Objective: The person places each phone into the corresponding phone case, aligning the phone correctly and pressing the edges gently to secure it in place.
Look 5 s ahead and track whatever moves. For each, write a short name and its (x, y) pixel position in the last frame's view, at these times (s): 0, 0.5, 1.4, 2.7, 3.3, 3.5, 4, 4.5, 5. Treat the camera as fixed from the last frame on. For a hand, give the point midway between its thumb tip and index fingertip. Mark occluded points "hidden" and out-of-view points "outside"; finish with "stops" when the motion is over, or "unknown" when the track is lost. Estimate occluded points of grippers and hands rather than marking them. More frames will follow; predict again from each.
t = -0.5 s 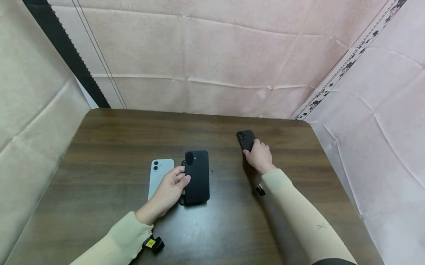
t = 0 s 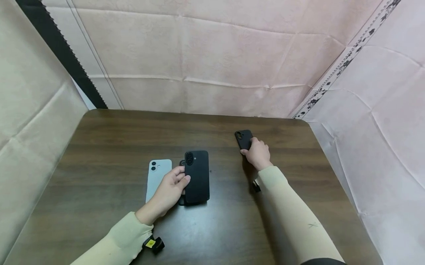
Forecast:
black phone case: (246, 143) (245, 143) (244, 142) (228, 157) (219, 159) (218, 159) (212, 167) (205, 170) (204, 171)
right hand: (245, 144) (244, 144) (245, 144) (234, 151) (225, 153) (224, 154) (218, 160) (210, 165) (209, 167)

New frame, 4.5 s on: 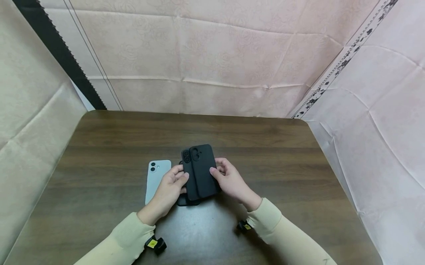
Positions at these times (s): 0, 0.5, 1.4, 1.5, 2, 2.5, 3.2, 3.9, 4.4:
black smartphone: (191, 176) (190, 176) (190, 177) (190, 177) (196, 176) (198, 177) (201, 183) stops
black phone case: (205, 171) (203, 172) (202, 172) (202, 172) (198, 175) (199, 175) (201, 183) stops
left hand: (188, 170) (187, 170) (188, 170) (188, 170) (191, 171) (191, 171) (195, 177) stops

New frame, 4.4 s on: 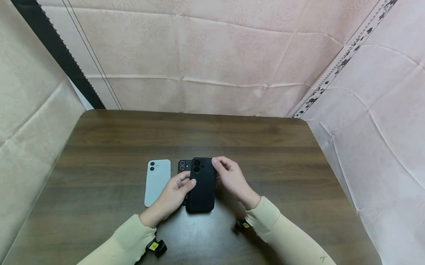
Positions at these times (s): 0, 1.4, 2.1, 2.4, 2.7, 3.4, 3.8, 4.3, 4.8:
black smartphone: (202, 185) (204, 190) (204, 191) (206, 192) (205, 192) (206, 194) (208, 186) stops
black phone case: (202, 185) (204, 190) (204, 191) (206, 192) (205, 192) (206, 194) (208, 186) stops
left hand: (196, 178) (201, 181) (201, 183) stops

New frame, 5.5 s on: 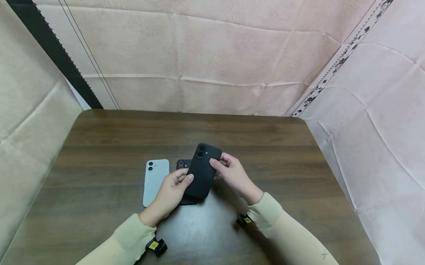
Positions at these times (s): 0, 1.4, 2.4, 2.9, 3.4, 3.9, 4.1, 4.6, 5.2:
black smartphone: (203, 172) (205, 169) (200, 167) (197, 161) (195, 155) (194, 158) (192, 157) (191, 161) (197, 170)
black phone case: (203, 172) (205, 169) (200, 167) (197, 161) (195, 155) (194, 158) (192, 157) (191, 161) (197, 170)
left hand: (193, 174) (197, 180) (192, 178) (190, 171) (189, 167) (184, 161) (182, 161) (181, 166) (186, 173)
right hand: (209, 161) (211, 158) (207, 156) (206, 162) (204, 166) (204, 168) (201, 170) (201, 173) (205, 166)

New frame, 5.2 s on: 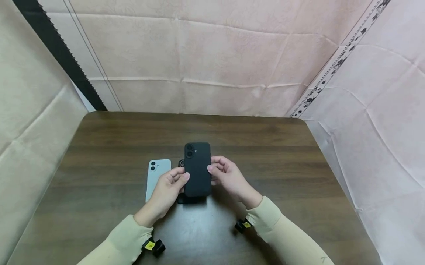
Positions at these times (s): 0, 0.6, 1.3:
black smartphone: (198, 169) (206, 176) (214, 181)
black phone case: (198, 169) (206, 176) (214, 181)
left hand: (188, 172) (198, 179) (208, 176)
right hand: (206, 165) (220, 160) (232, 154)

